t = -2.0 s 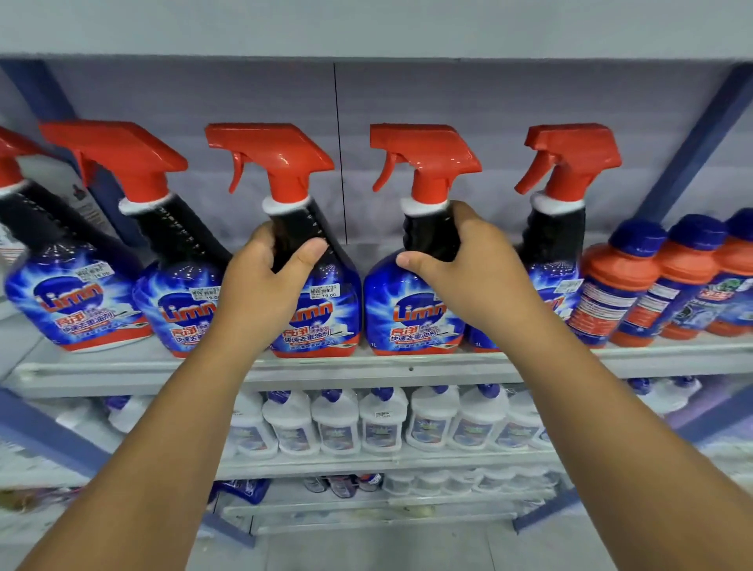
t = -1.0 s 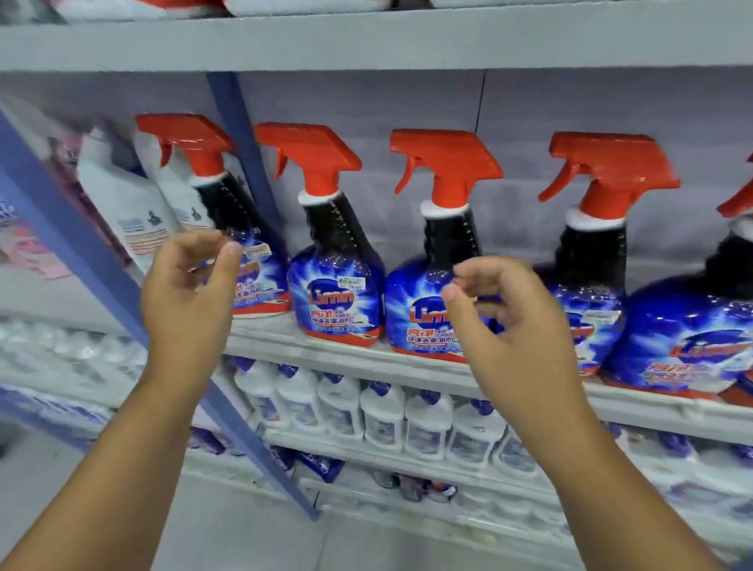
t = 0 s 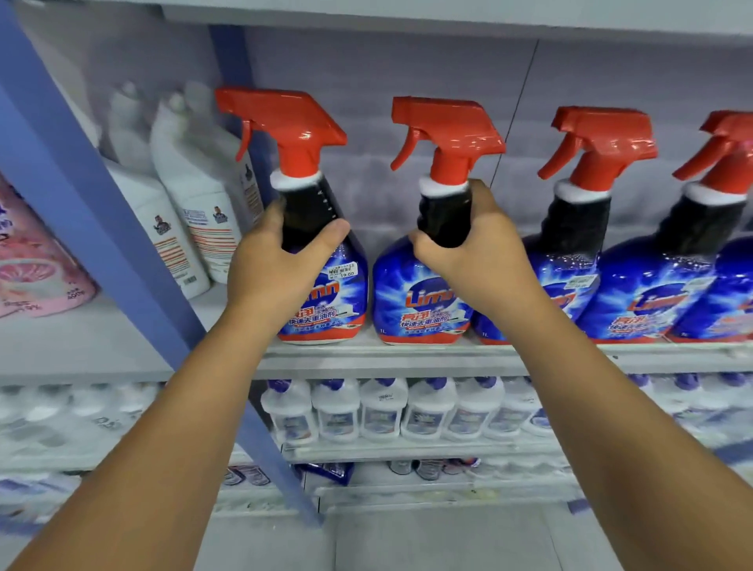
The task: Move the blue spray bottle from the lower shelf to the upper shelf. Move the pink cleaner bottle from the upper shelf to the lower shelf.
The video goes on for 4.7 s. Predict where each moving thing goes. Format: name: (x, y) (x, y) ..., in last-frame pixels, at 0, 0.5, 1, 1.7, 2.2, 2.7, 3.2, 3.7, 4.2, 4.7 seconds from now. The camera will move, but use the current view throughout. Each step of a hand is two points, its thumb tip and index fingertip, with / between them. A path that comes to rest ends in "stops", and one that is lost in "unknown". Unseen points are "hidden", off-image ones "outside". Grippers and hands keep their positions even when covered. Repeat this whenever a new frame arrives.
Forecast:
blue spray bottle with red trigger: (313, 253) (316, 257) (318, 257) (314, 252) (311, 255) (314, 290) stops
left hand: (340, 219)/(313, 209) (341, 222)/(318, 216) (340, 234)/(314, 221) (336, 238)/(305, 206) (325, 263)/(293, 235) (69, 396)/(4, 354) outside outside outside outside
right hand: (415, 233)/(437, 200) (418, 233)/(439, 202) (415, 233)/(440, 201) (482, 222)/(493, 196) (549, 264)/(577, 232) (316, 379)/(330, 317) outside outside/(16, 255) outside outside

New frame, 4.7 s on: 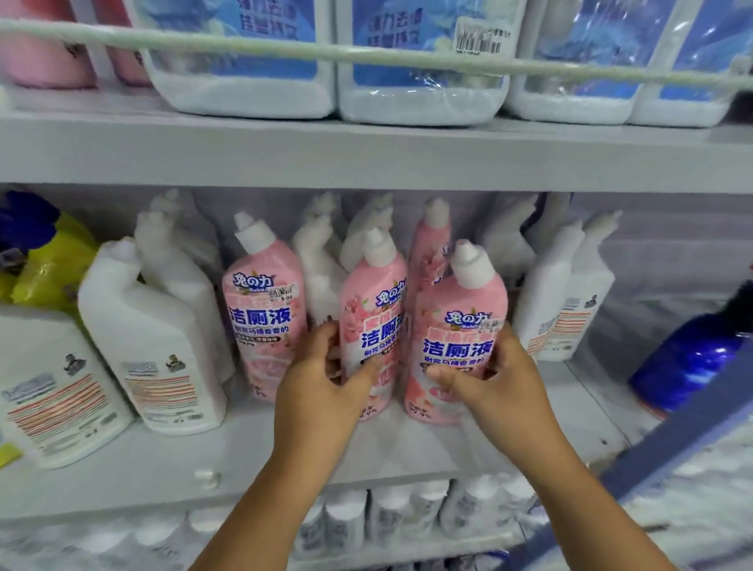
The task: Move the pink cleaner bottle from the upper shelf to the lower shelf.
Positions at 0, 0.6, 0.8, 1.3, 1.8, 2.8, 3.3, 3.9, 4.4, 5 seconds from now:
pink cleaner bottle: (454, 341) (582, 330) (581, 331) (575, 325) stops
pink cleaner bottle: (372, 330) (484, 301) (504, 269) stops
pink cleaner bottle: (266, 312) (266, 312) (266, 312) (275, 286) (259, 252) stops
white angled-neck cleaner bottle: (318, 271) (318, 271) (318, 271) (318, 271) (318, 291) (235, 300) stops
white angled-neck cleaner bottle: (359, 241) (359, 241) (359, 241) (359, 241) (374, 286) (445, 271) stops
white angled-neck cleaner bottle: (321, 206) (321, 206) (321, 206) (321, 206) (321, 206) (321, 206) (330, 276) (271, 381) (185, 350) (185, 350)
white angled-neck cleaner bottle: (376, 206) (376, 206) (376, 206) (376, 206) (376, 206) (376, 206) (372, 274) (452, 332) (507, 312) (507, 312)
left hand: (381, 360)/(358, 334) (488, 335)/(457, 316) (414, 339)/(390, 318) (295, 343)/(257, 311) (363, 316)/(310, 269) (338, 336)/(303, 297) (324, 218)/(320, 222) (265, 308)/(251, 289) (237, 308)/(183, 282) (343, 233)/(334, 235)
right hand: (432, 377)/(455, 334) (543, 339)/(581, 335) (540, 369)/(602, 346) (379, 297)/(399, 259) (359, 295)/(390, 262) (430, 309)/(463, 265) (369, 258)/(374, 251) (445, 324)/(456, 306) (494, 330)/(518, 300) (363, 223)/(367, 221)

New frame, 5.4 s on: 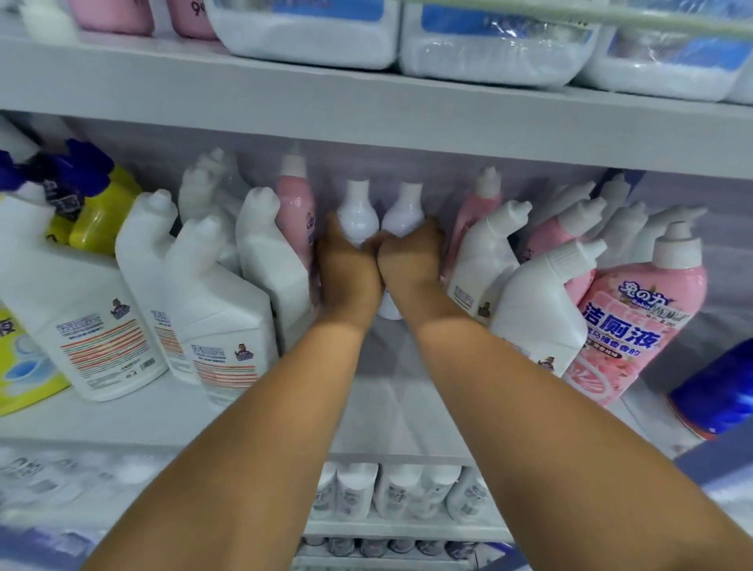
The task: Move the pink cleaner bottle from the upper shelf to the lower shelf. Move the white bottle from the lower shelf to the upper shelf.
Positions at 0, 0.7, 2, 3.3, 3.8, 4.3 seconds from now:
round white bottle with blue label: (356, 241) (339, 340) hidden hidden hidden hidden
round white bottle with blue label: (402, 244) (451, 364) hidden hidden hidden hidden
left hand: (374, 225)/(364, 225) (373, 382)/(332, 334) unknown
right hand: (382, 238)/(403, 229) (417, 384)/(456, 334) unknown

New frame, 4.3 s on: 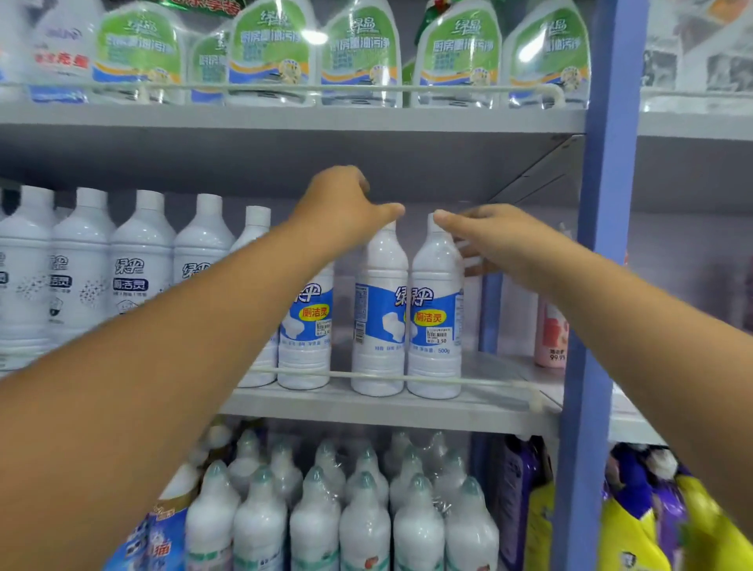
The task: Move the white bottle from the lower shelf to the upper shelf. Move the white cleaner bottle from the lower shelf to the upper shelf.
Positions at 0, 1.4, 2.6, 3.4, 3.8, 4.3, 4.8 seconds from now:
round white bottle with blue label: (380, 306) (357, 305) (358, 302) (358, 302) (358, 302) hidden hidden
round white bottle with blue label: (435, 308) (409, 306) (409, 306) (411, 302) (411, 302) hidden hidden
round white bottle with blue label: (306, 316) (306, 316) (305, 304) (308, 296) (308, 296) hidden hidden
left hand: (407, 205)/(368, 194) (365, 224)/(367, 223) (324, 215)/(317, 217) (387, 340)/(331, 294) outside/(640, 551) outside outside
right hand: (431, 211)/(441, 227) (405, 236)/(405, 238) (405, 236)/(404, 239) (486, 318)/(492, 290) outside outside outside

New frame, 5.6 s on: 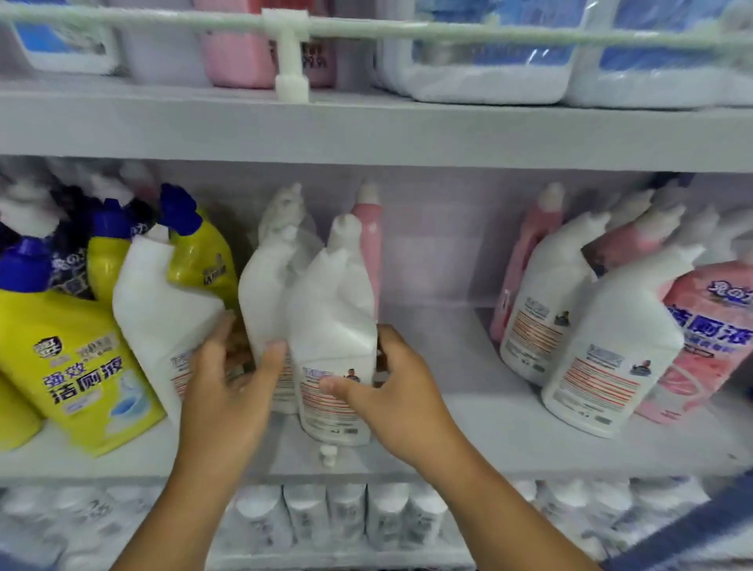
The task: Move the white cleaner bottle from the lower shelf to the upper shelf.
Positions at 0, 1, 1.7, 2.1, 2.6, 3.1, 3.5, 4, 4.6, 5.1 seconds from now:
white angled-neck cleaner bottle: (333, 351) (468, 290) (495, 233) stops
white angled-neck cleaner bottle: (268, 312) (410, 312) (415, 298) (435, 277) (444, 242) stops
white angled-neck cleaner bottle: (282, 221) (282, 221) (321, 303) (368, 307) (367, 309) (455, 314) (464, 309) (456, 306) (383, 280) (420, 267)
white angled-neck cleaner bottle: (294, 200) (294, 200) (294, 200) (294, 200) (302, 268) (357, 299) (324, 247) stops
round white bottle with blue label: hidden hidden hidden hidden hidden (285, 249) (299, 253) (274, 291) (351, 339) (377, 338)
left hand: (277, 341)/(260, 311) (392, 340)/(388, 315) (348, 289)/(293, 244) (401, 300)/(353, 251) (317, 237)/(281, 237) (365, 292)/(338, 285) (318, 224)/(280, 221) (314, 294)/(261, 253) (382, 344)/(346, 283) (576, 296)/(543, 257)
right hand: (324, 382)/(346, 338) (459, 307)/(474, 307) (386, 302)/(436, 250) (403, 285)/(453, 241) (375, 291)/(398, 267) (458, 313)/(482, 298) (463, 312)/(484, 296) (453, 314)/(473, 296) (395, 305)/(409, 294) (670, 347)/(696, 320)

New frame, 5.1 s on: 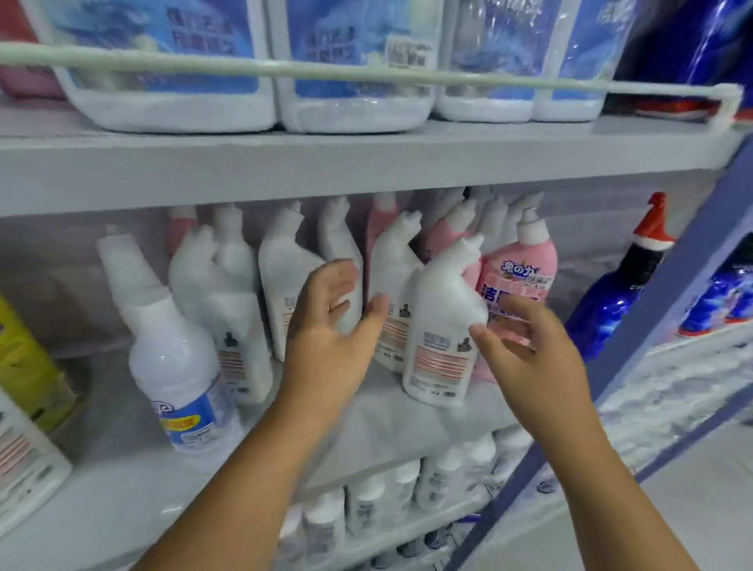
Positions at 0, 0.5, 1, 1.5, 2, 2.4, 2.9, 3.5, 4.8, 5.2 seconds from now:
pink cleaner bottle: (514, 288) (514, 288) (514, 288) (514, 288) (567, 274) (566, 262) (606, 252) stops
pink cleaner bottle: (447, 238) (447, 238) (447, 238) (447, 238) (440, 299) (404, 301) (404, 307) stops
white angled-neck cleaner bottle: (394, 288) (393, 297) (296, 318) (342, 310) stops
white angled-neck cleaner bottle: (445, 327) (454, 324) (384, 313) (456, 281) stops
round white bottle with blue label: hidden hidden hidden hidden hidden hidden hidden (453, 210) (456, 243) (505, 316)
white angled-neck cleaner bottle: hidden hidden (539, 210) (539, 210) (539, 210) (539, 210) (495, 239) (454, 266) (436, 272) (436, 272)
white angled-neck cleaner bottle: (492, 224) (492, 224) (492, 224) (492, 224) (492, 224) (492, 224) (485, 260) (504, 250) (499, 289) (499, 289)
left hand: (389, 297)/(359, 264) (404, 293)/(382, 258) (293, 296)/(253, 278) (480, 275)/(427, 228) (480, 284)/(440, 217) (444, 286)/(387, 228) (475, 212)/(462, 196) (448, 207)/(435, 206) (300, 388)/(306, 370) (211, 381)/(141, 356)
right hand: (474, 326)/(493, 298) (442, 360)/(452, 324) (362, 346)/(373, 314) (520, 319)/(549, 287) (535, 308)/(557, 307) (522, 291)/(552, 283) (446, 300)/(491, 267) (485, 283)/(509, 270) (469, 202)/(465, 210) (506, 243)/(508, 222)

